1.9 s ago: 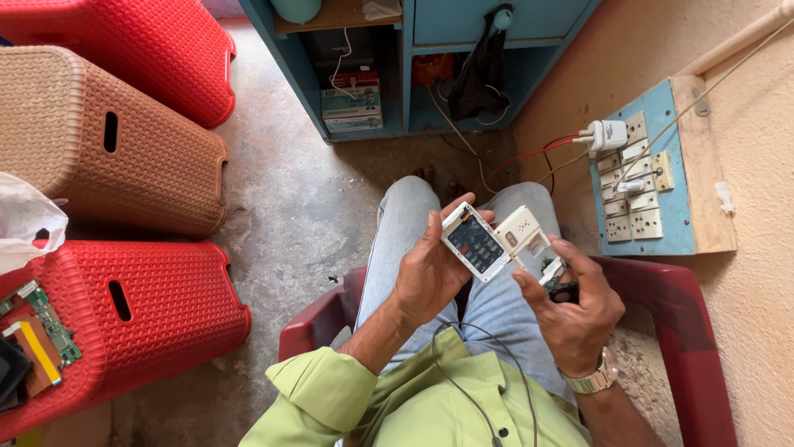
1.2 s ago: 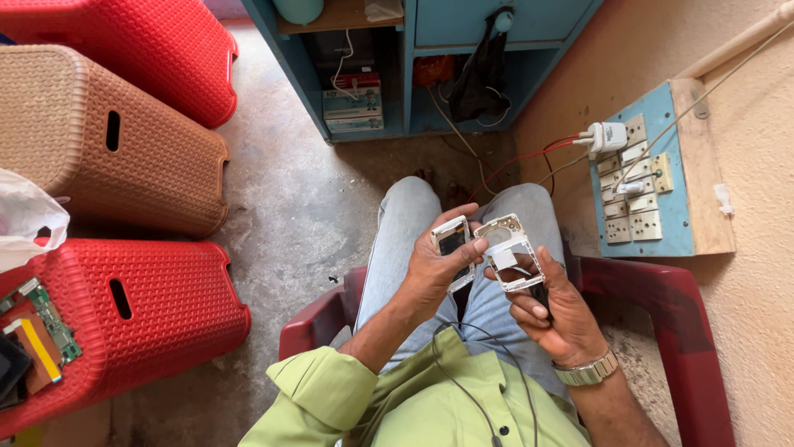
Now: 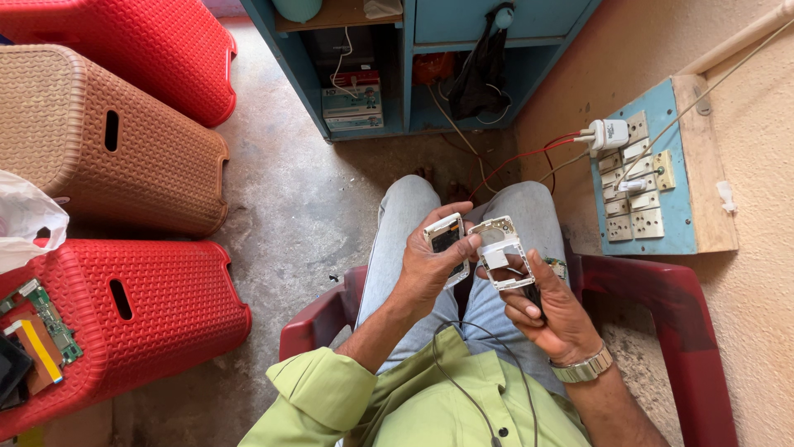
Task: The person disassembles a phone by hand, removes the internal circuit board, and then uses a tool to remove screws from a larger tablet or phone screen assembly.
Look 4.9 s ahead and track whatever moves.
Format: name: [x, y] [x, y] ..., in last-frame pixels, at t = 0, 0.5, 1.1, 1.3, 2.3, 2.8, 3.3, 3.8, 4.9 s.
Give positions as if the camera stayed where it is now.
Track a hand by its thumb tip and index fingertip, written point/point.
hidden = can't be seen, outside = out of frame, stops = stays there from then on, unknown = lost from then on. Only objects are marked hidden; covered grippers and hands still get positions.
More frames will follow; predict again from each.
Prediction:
white phone front housing with keypad: [448, 246] [452, 243] [452, 232] [452, 231] [462, 241] [463, 241] [465, 243] [468, 247] [453, 241]
white phone back frame: [502, 252] [476, 249] [465, 245] [464, 244] [468, 253] [469, 253] [472, 254] [471, 254] [459, 247]
small black phone part: [531, 294] [511, 287] [494, 288] [494, 290] hidden hidden hidden [508, 299] [496, 291]
left hand: [475, 238]/[469, 208] [417, 214]/[460, 196] [417, 216]/[462, 195] [450, 229]/[467, 197] [467, 235]/[477, 212] [467, 230]/[475, 222] [463, 230]/[473, 204] [429, 215]/[453, 195] [450, 228]/[447, 193]
right hand: [537, 252]/[502, 258] [470, 277]/[488, 246] [458, 277]/[479, 243] [457, 278]/[481, 240] [489, 273]/[479, 267] [492, 274]/[482, 266] [494, 271]/[487, 254] [463, 289]/[494, 246] [459, 286]/[474, 245]

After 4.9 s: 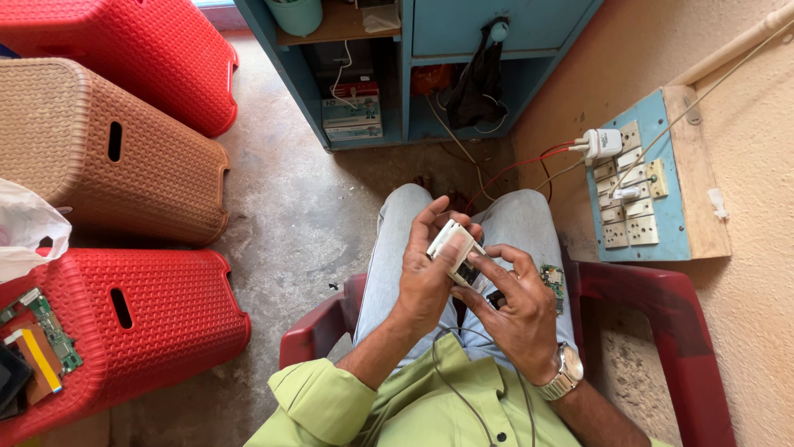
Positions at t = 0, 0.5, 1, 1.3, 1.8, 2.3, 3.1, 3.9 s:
white phone front housing with keypad: [452, 248] [465, 250] [472, 249] [477, 245] [483, 251] [495, 260] [464, 254] [463, 246]
white phone back frame: [458, 255] [472, 257] [475, 251] [478, 249] [483, 260] [494, 267] [465, 258] [466, 253]
small green phone circuit board: [552, 286] [552, 286] hidden hidden hidden hidden [553, 278] [471, 259]
small black phone part: [495, 298] hidden hidden hidden [537, 274] hidden hidden [528, 266]
left hand: [449, 236]/[446, 202] [470, 243]/[473, 211] [463, 237]/[471, 230] [462, 240]/[471, 237] [469, 253]/[477, 249] [486, 275]/[483, 246] [470, 247]/[458, 229] [467, 239]/[459, 219]
right hand: [458, 294]/[472, 252] [490, 270]/[482, 268] [496, 269]/[487, 271] [499, 265]/[494, 253] [504, 274]/[500, 263] [523, 271]/[513, 259] [547, 280]/[546, 276] [529, 242]/[512, 235]

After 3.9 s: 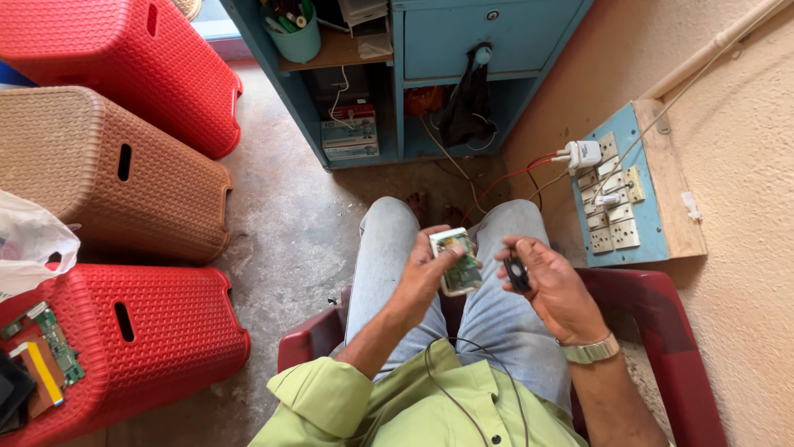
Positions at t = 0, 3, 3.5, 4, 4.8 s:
white phone front housing with keypad: [452, 253] [57, 326] [47, 333] [35, 342] [35, 342]
white phone back frame: [454, 260] [57, 326] [47, 333] [35, 342] [35, 342]
left hand: [457, 248]/[450, 230] [52, 322]/[26, 328] [22, 308]/[9, 309] [282, 33]/[257, 8] outside

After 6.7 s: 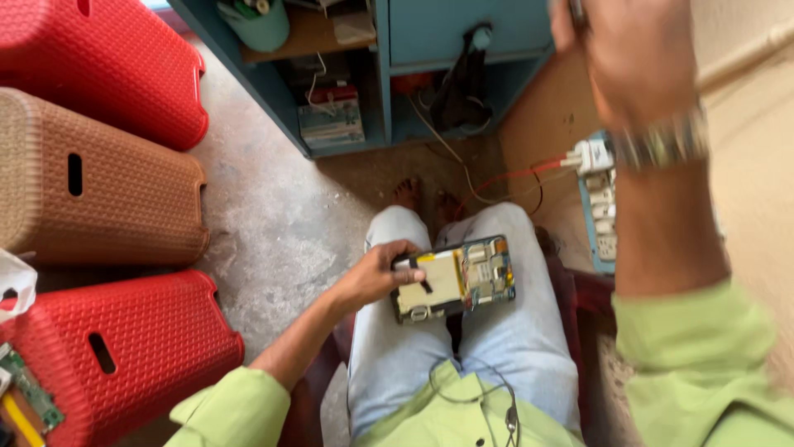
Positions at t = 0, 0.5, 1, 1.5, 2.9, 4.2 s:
silver precision screwdriver: [577, 10] [553, 270] [557, 275] [571, 278] [559, 271] [518, 244]
left hand: [425, 277]/[424, 263] [435, 277]/[431, 244] [420, 317]/[413, 271] [427, 309]/[428, 252] [423, 317]/[424, 250] [422, 316]/[426, 248]
right hand: outside [568, 278]/[549, 271] [554, 285]/[555, 268] [575, 277]/[569, 270] [551, 252]/[554, 233] [510, 264]/[514, 248]

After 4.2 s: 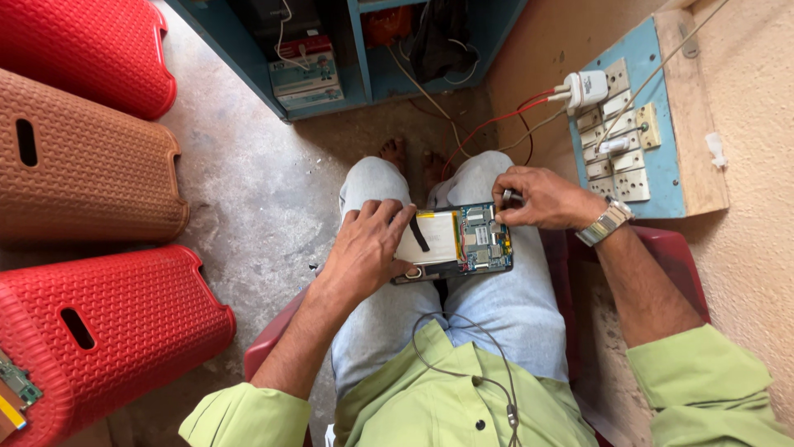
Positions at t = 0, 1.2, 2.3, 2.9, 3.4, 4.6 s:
silver precision screwdriver: [509, 199] [506, 206] [508, 201] [519, 197] [549, 195] [529, 193]
left hand: [410, 275]/[411, 204] [410, 276]/[410, 201] [411, 276]/[409, 204] [411, 279]/[408, 206] [417, 278]/[415, 211] [476, 277]/[488, 230]
right hand: [500, 220]/[504, 204] [497, 217]/[502, 203] [497, 218]/[501, 204] [511, 213]/[515, 202] [551, 177]/[552, 185] [519, 185]/[536, 181]

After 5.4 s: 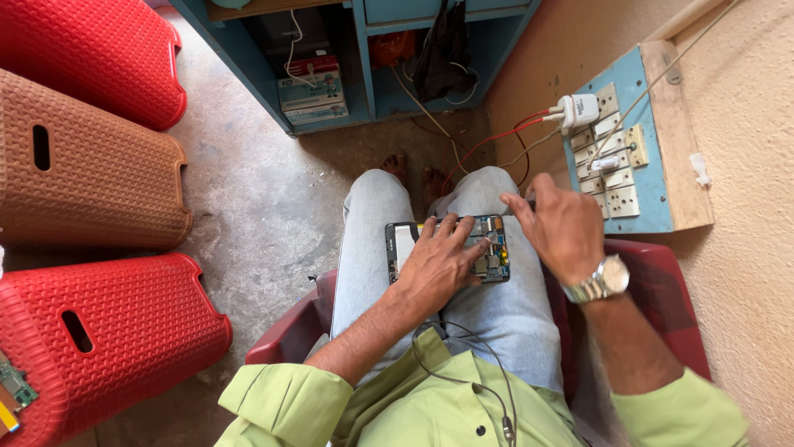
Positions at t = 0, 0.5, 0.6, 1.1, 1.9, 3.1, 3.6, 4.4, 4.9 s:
silver precision screwdriver: [526, 202] [512, 206] [509, 206] hidden hidden [534, 222] [544, 254] [520, 222] [498, 212]
left hand: [475, 284]/[487, 239] [474, 283]/[488, 239] [475, 282]/[487, 236] [477, 283]/[489, 241] [474, 282]/[487, 237] [484, 236]/[476, 232] unknown
right hand: [506, 197]/[534, 201] [507, 209]/[519, 207] [512, 209]/[516, 203] [511, 214]/[519, 204] [512, 214]/[511, 198] [533, 234]/[528, 213] [549, 268]/[546, 250] [518, 227]/[524, 214] [486, 217]/[495, 196]

